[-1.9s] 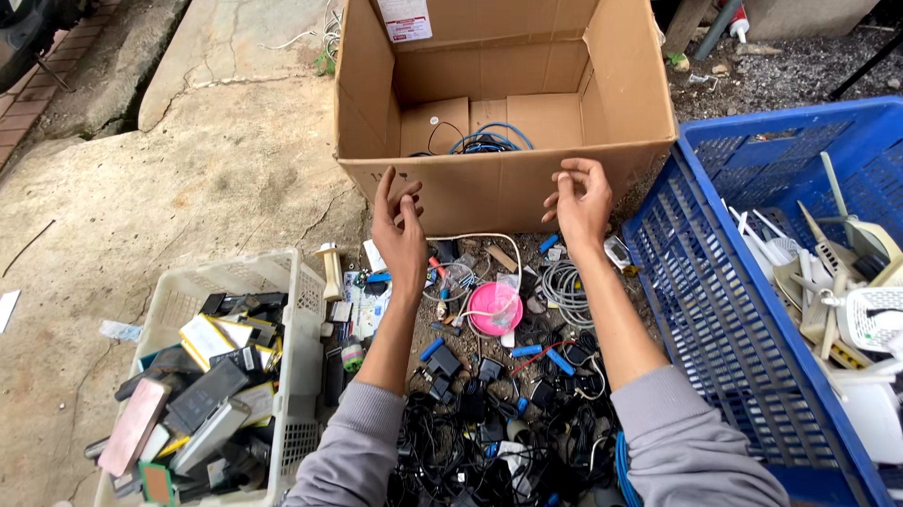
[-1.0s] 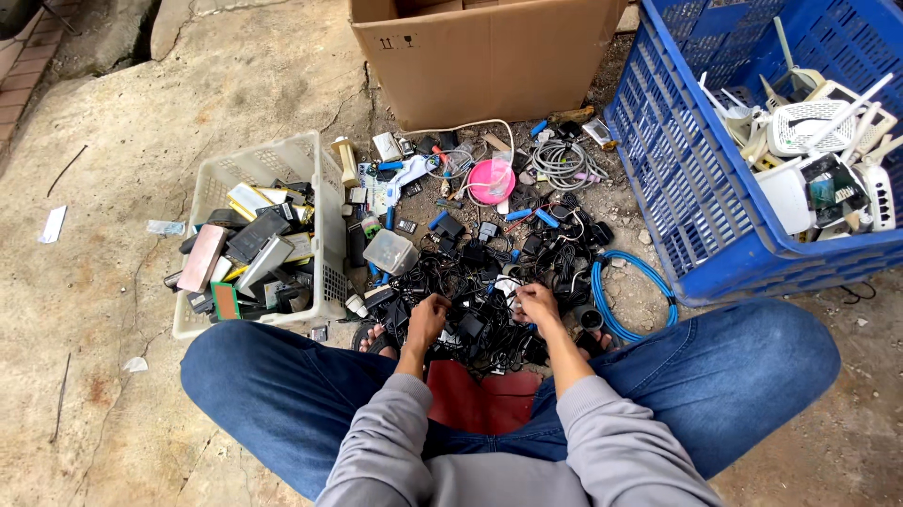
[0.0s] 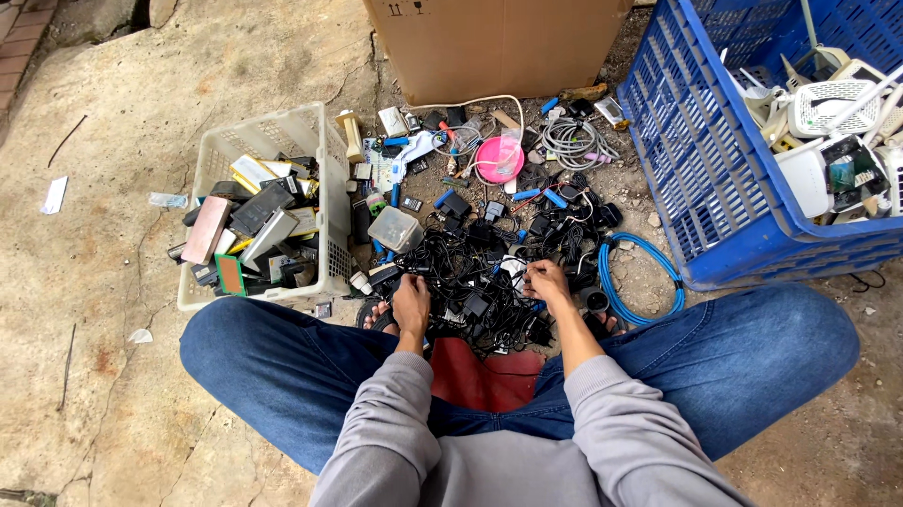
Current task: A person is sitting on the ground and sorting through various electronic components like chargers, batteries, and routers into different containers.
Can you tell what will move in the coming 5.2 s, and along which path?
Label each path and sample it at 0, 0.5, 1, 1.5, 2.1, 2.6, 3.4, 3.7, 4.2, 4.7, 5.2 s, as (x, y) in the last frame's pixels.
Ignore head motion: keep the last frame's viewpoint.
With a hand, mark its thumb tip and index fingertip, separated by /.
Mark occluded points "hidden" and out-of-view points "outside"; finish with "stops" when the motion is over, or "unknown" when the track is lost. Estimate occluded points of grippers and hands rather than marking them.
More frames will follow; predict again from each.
black power adapter with cord: (384, 276) (384, 276) (384, 276) (408, 286) (423, 237) (668, 38) (625, 61) (638, 53) (620, 53) stops
left hand: (418, 279)/(419, 281) (414, 292)/(391, 302) (426, 295)/(426, 296) (415, 295)/(395, 296) (439, 258)/(419, 235) (459, 272)/(456, 288) (496, 133)/(511, 91) (543, 114)/(548, 65) (519, 126)/(532, 91) stops
right hand: (530, 269)/(525, 267) (490, 272)/(490, 277) (437, 302)/(451, 288) (497, 308)/(495, 308) (426, 268)/(432, 217) (638, 47)/(627, 36) (587, 112)/(571, 83) (587, 114)/(608, 87) (591, 122)/(601, 108) stops

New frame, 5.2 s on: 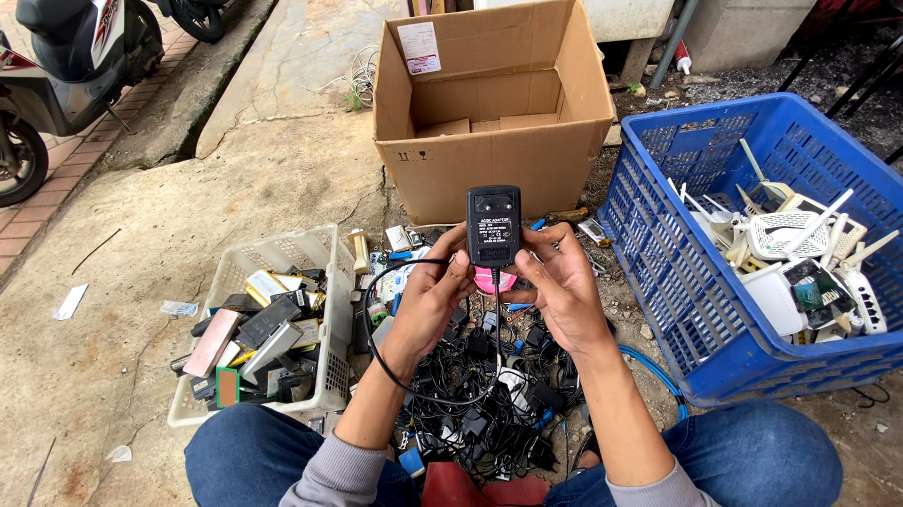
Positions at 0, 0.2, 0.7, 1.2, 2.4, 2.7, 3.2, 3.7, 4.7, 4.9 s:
left hand: (466, 254)/(477, 225) (467, 252)/(478, 224) (465, 255)/(478, 226) (465, 255)/(478, 226) (467, 253)/(476, 219) (467, 259)/(469, 227) (476, 260)/(472, 221) (484, 271)/(469, 224) stops
right hand: (520, 256)/(527, 241) (521, 255)/(528, 241) (521, 256)/(528, 242) (522, 256)/(529, 243) (513, 262)/(523, 242) (493, 275)/(519, 242) (486, 271)/(516, 239) (535, 250)/(499, 237) (527, 259)/(511, 226) (525, 262)/(510, 228)

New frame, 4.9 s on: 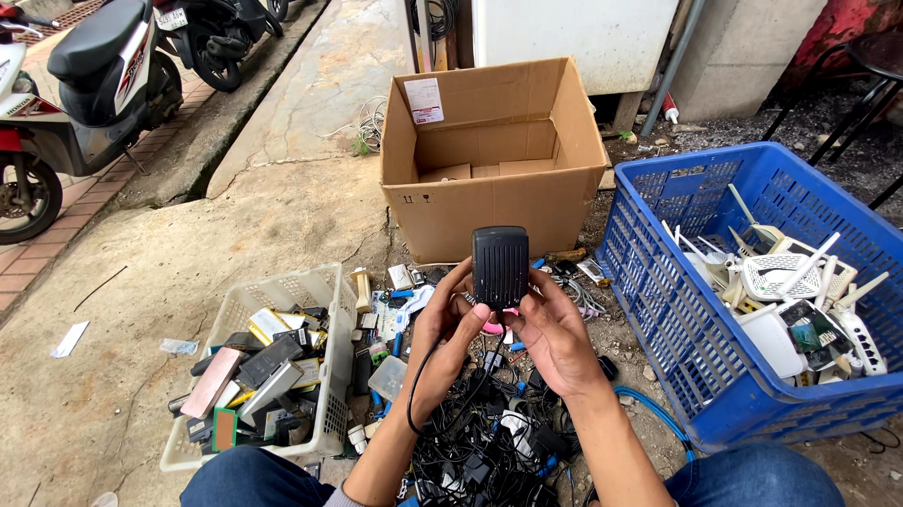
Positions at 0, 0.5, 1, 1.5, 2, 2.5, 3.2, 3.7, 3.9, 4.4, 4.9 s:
black power adapter with cord: (501, 266) (502, 266) (502, 267) (504, 267) (503, 268) (502, 266) (542, 261) (510, 293) (524, 284) (493, 269) (484, 250)
left hand: (486, 305)/(475, 256) (488, 304)/(478, 255) (487, 307)/(478, 257) (488, 307)/(479, 257) (488, 310)/(477, 258) (485, 312)/(471, 263) (409, 269)/(452, 251) (462, 230)/(491, 235) (466, 325)/(485, 284) (475, 284)/(478, 260) (460, 247)/(468, 250)
right hand: (526, 301)/(511, 268) (527, 301)/(514, 267) (527, 301)/(513, 268) (528, 303)/(514, 271) (528, 304)/(514, 272) (522, 299)/(521, 260) (560, 283)/(536, 261) (540, 307)/(524, 281) (553, 279)/(523, 286) (524, 237)/(507, 277) (517, 254)/(507, 241)

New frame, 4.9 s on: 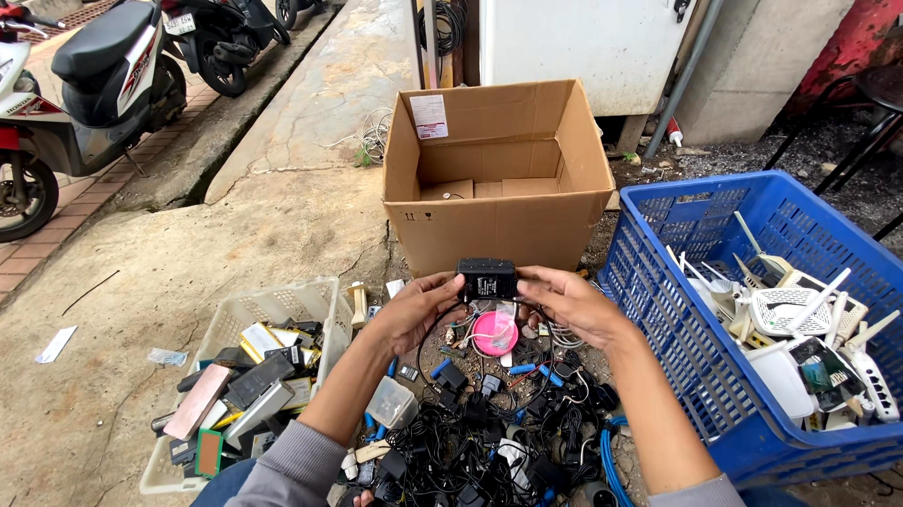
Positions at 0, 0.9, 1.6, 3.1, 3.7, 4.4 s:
black power adapter with cord: (487, 279) (488, 202) (482, 210) stops
left hand: (462, 276)/(470, 278) (473, 185)/(476, 199) (465, 150)/(450, 141) (442, 460)/(422, 429) (426, 455)/(414, 440) (411, 426)/(413, 418)
right hand: (521, 286)/(511, 270) (519, 180)/(508, 186) (526, 151)/(532, 151) (526, 437)/(522, 433) (518, 436)/(514, 433) (520, 411)/(516, 411)

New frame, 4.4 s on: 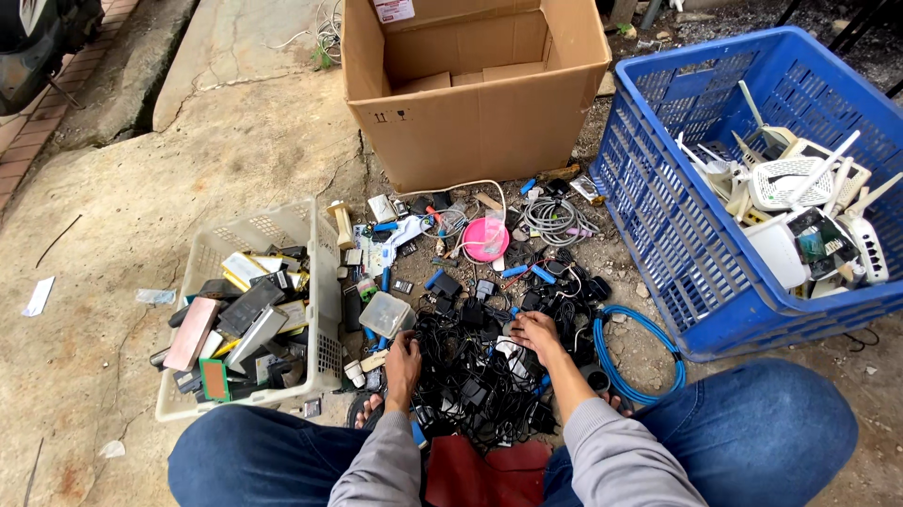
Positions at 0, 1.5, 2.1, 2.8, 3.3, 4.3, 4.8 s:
silver pouch battery with yellow edges: (381, 208) (381, 208) (381, 208) (375, 216) (388, 199) (492, 226) (502, 246)
left hand: (414, 340)/(415, 332) (376, 291)/(380, 285) (383, 282)/(389, 281) (381, 280)/(387, 278) (369, 218)/(373, 218) (443, 258)/(457, 223) (442, 276)/(458, 241)
right hand: (520, 315)/(516, 315) (420, 243)/(421, 249) (379, 228)/(400, 225) (384, 231)/(392, 225) (405, 194)/(408, 198) (545, 253)/(539, 218) (564, 267)/(554, 237)

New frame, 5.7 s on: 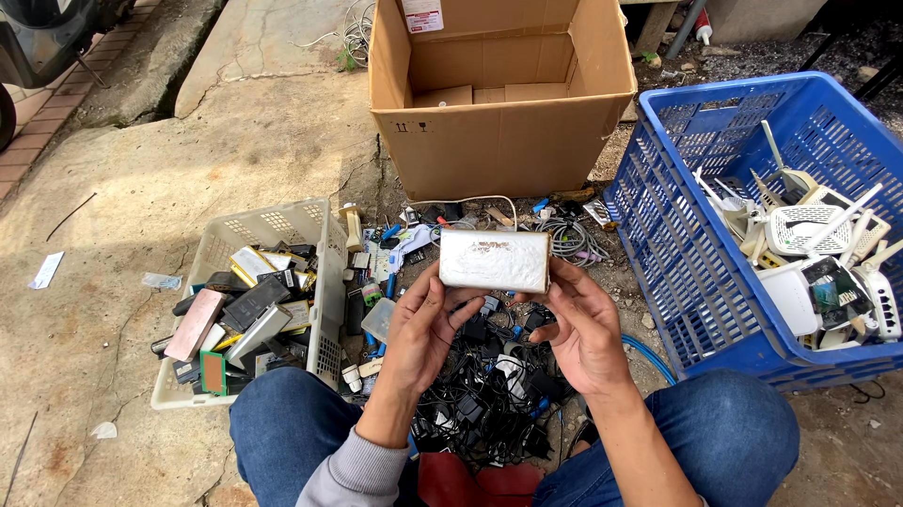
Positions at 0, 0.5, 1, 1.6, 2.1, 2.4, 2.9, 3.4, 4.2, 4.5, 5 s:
silver pouch battery with yellow edges: (494, 261) (500, 256) (508, 250) (504, 259) (498, 254) (501, 246) (502, 242) (502, 251) stops
left hand: (433, 280)/(454, 251) (444, 268)/(468, 250) (456, 268)/(460, 240) (446, 271)/(452, 251) (445, 270)/(448, 237) (451, 271)/(447, 232) (453, 271)/(450, 232) (455, 281)/(449, 237) (453, 283)/(458, 249) stops
right hand: (554, 291)/(544, 262) (546, 291)/(543, 263) (558, 265)/(553, 241) (551, 266)/(545, 235) (546, 270)/(547, 239) (551, 266)/(548, 234) (562, 266)/(555, 241) (558, 274)/(553, 248) (563, 276)/(557, 248) stops

